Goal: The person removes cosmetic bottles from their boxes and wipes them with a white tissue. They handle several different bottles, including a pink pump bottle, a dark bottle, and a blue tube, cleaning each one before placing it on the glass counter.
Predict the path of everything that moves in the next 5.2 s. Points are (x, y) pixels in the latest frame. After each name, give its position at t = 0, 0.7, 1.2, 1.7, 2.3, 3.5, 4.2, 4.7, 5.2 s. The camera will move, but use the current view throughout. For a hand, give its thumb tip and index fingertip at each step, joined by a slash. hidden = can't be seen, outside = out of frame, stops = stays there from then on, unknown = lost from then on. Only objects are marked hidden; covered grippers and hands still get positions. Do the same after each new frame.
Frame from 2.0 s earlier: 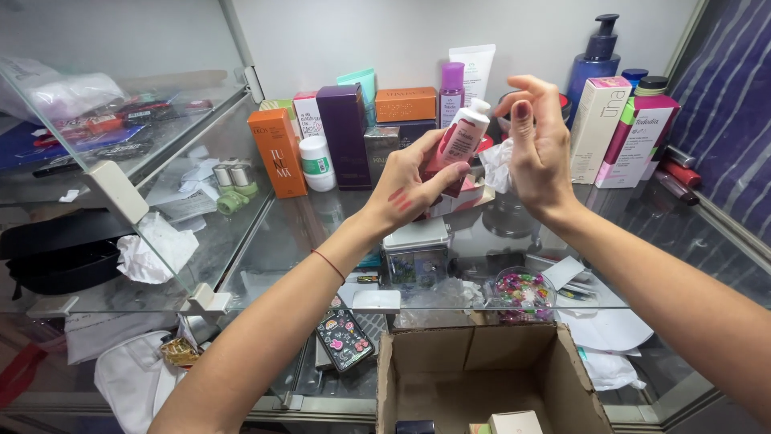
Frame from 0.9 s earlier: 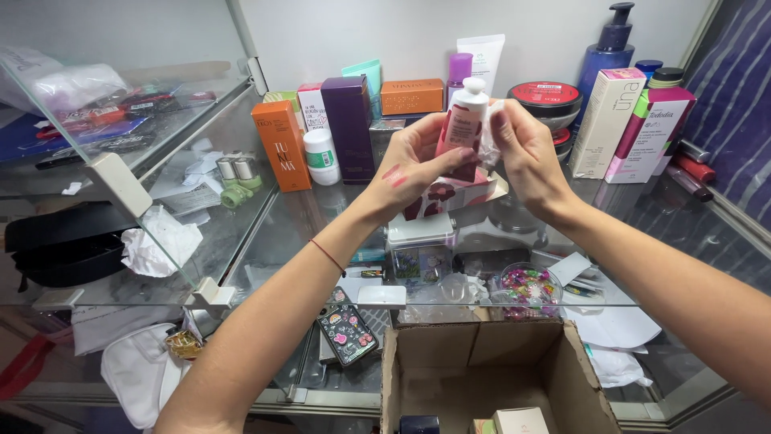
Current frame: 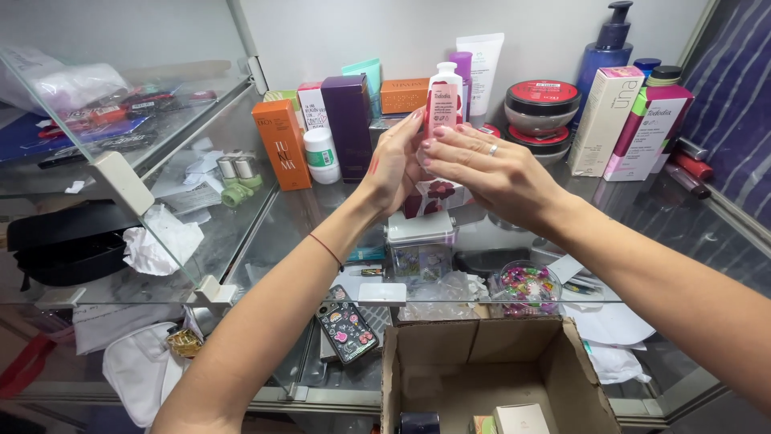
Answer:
pink cream tube with white cap: (443, 115) (451, 137) (440, 116) (433, 116) (424, 122) (440, 149) (446, 149) (416, 122) (427, 129)
white wiping tissue: (426, 157) (461, 104) (420, 163) (432, 134) (421, 142) (460, 112) (459, 113) (418, 160) (488, 153)
left hand: (419, 111)/(444, 101) (438, 117)/(460, 102) (420, 113)/(438, 99) (415, 111)/(433, 101) (403, 98)/(460, 112) (431, 114)/(452, 143) (443, 121)/(472, 128) (398, 105)/(436, 104) (417, 108)/(421, 86)
right hand: (450, 167)/(427, 165) (475, 127)/(454, 114) (430, 177)/(416, 169) (456, 156)/(435, 144) (446, 163)/(420, 151) (489, 124)/(463, 110) (486, 126)/(458, 110) (445, 181)/(422, 173) (501, 134)/(483, 112)

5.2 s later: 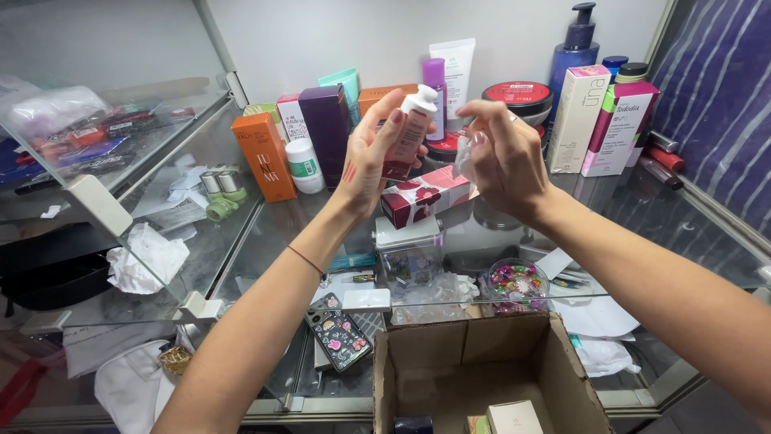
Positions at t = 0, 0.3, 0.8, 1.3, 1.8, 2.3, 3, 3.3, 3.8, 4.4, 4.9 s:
pink cream tube with white cap: (407, 134) (429, 153) (489, 100) (499, 94) (483, 107) (473, 121) (450, 136) hidden hidden hidden hidden
white wiping tissue: (467, 154) (477, 153) (501, 132) (507, 132) (505, 136) (502, 138) (481, 147) (485, 143) (475, 154) (453, 159) (438, 135)
pink and burgundy carton: (425, 197) (425, 197) (438, 192) (424, 161) (422, 152) (422, 154) (424, 153) (422, 143) (421, 152) stops
left hand: (395, 115)/(400, 92) (428, 140)/(420, 102) (449, 207)/(431, 149) (429, 178)/(436, 132) (421, 173)/(427, 104) (420, 179)/(425, 119) (422, 178)/(425, 120) (422, 173)/(417, 111) (423, 179)/(427, 124) (432, 171)/(425, 119) (434, 170)/(412, 109)
right hand: (479, 135)/(460, 115) (448, 149)/(455, 125) (524, 79)/(526, 80) (554, 78)/(542, 69) (524, 79)/(526, 84) (511, 87)/(513, 92) (459, 128)/(457, 116) (454, 129)/(467, 101) (444, 138)/(441, 116) (437, 149)/(432, 121) (460, 141)/(433, 134)

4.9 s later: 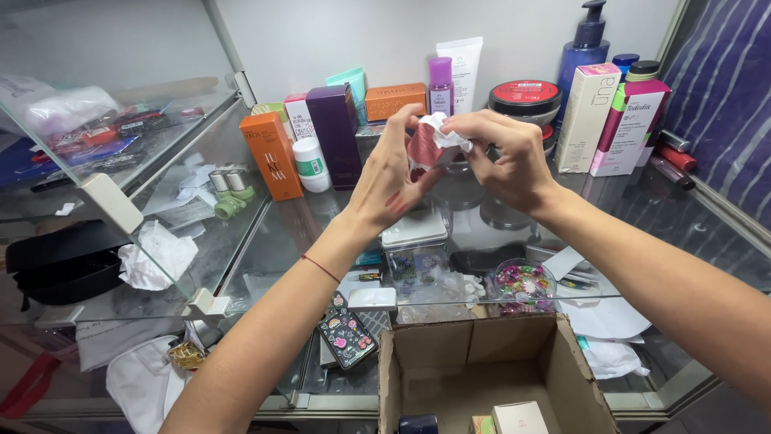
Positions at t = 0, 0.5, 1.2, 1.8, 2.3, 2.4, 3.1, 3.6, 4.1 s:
white wiping tissue: (445, 133) (423, 129) (396, 192) (440, 109) (408, 172) (409, 179) (418, 168) (412, 162) (412, 165)
pink and burgundy carton: (424, 147) (433, 164) (407, 131) (412, 151) (383, 130) (383, 129) (369, 110) (292, 161) (266, 179)
left hand: (440, 169)/(418, 107) (431, 139)/(409, 106) (379, 103)/(415, 109) (407, 116)/(429, 127) (360, 106)/(398, 104) (358, 105)/(398, 105) (345, 89)/(377, 91) (293, 146)/(278, 126) (254, 179)/(243, 155)
right hand: (467, 139)/(440, 132) (450, 144)/(419, 132) (421, 202)/(394, 199) (470, 130)/(450, 103) (429, 189)/(406, 185) (428, 198)/(407, 195) (432, 184)/(415, 183) (431, 180)/(424, 180) (430, 184)/(425, 184)

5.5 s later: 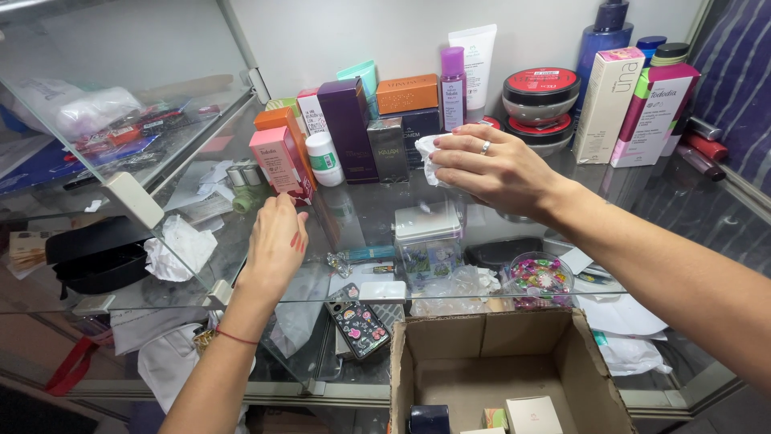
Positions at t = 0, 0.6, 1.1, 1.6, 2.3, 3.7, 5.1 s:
white wiping tissue: (428, 158) (438, 153) (440, 151) (439, 150) (440, 151) (488, 154) (489, 163)
cream bottle carton: (482, 430) (482, 430) hidden hidden hidden (449, 168) (446, 151)
slim green and peach carton: (495, 418) (495, 418) (495, 418) (496, 406) (483, 384) stops
left hand: (301, 215)/(291, 209) (494, 323)/(470, 335) outside/(501, 432) outside/(490, 419) (498, 426)/(485, 408) (451, 156)/(432, 100) (459, 177)/(447, 107)
right hand: (448, 172)/(440, 176) (449, 166)/(446, 168) (448, 162)/(446, 166) (448, 163)/(447, 166) (450, 162)/(448, 167) (483, 115)/(495, 149) (478, 129)/(480, 144)

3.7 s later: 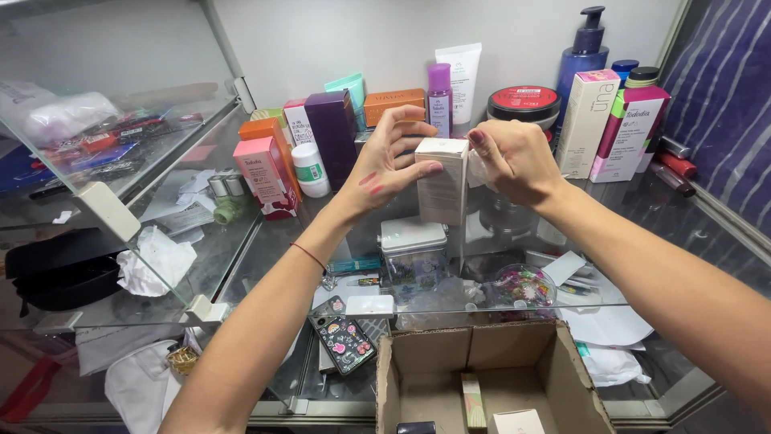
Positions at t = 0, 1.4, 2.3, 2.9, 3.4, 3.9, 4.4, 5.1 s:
white wiping tissue: (478, 166) (479, 175) (479, 175) (484, 154) (500, 189) (483, 181) (514, 152) (503, 167)
cream bottle carton: (442, 180) (439, 164) (440, 162) (443, 158) (443, 162) (436, 159) (427, 137) (413, 154)
clear blue bottle with pale cap: hidden hidden hidden hidden hidden (451, 140) (502, 102) (491, 131)
left hand: (443, 168)/(424, 113) (449, 189)/(438, 120) (448, 185)/(443, 123) (450, 184)/(444, 130) (446, 191)/(445, 125) (444, 182)/(435, 113) (440, 169)/(417, 106) (428, 163)/(402, 123)
right hand: (474, 128)/(485, 162) (468, 142)/(469, 157) (454, 151)/(446, 149) (462, 134)/(463, 141) (455, 160)/(448, 145) (461, 136)/(459, 123) (563, 75)/(551, 69) (534, 89)/(520, 90)

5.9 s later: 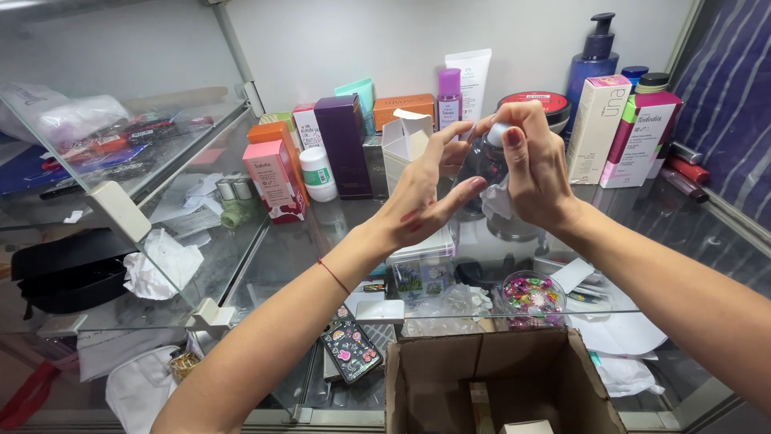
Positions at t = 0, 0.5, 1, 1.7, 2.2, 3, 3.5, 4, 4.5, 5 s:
white wiping tissue: (498, 199) (525, 121) (460, 142) (479, 134) (480, 142) (481, 141) (438, 140) (431, 131) (410, 174) (414, 175)
clear blue bottle with pale cap: (484, 160) (466, 164) (447, 150) (445, 149) (445, 153) (446, 158) (435, 155) (432, 156) (425, 124) (412, 122)
left hand: (478, 183)/(466, 124) (486, 182)/(473, 152) (467, 167)/(445, 138) (471, 164)/(458, 122) (470, 173)/(427, 138) (452, 160)/(457, 140) (430, 130)/(462, 124) (407, 123)/(449, 123) (391, 110)/(451, 125) (379, 98)/(432, 97)
right hand: (516, 132)/(495, 126) (543, 119)/(554, 80) (472, 157)/(451, 149) (490, 140)/(473, 142) (492, 143)/(476, 149) (494, 139)/(479, 147) (447, 177)/(432, 173) (437, 183)/(425, 159) (436, 205)/(411, 201) (443, 191)/(413, 195)

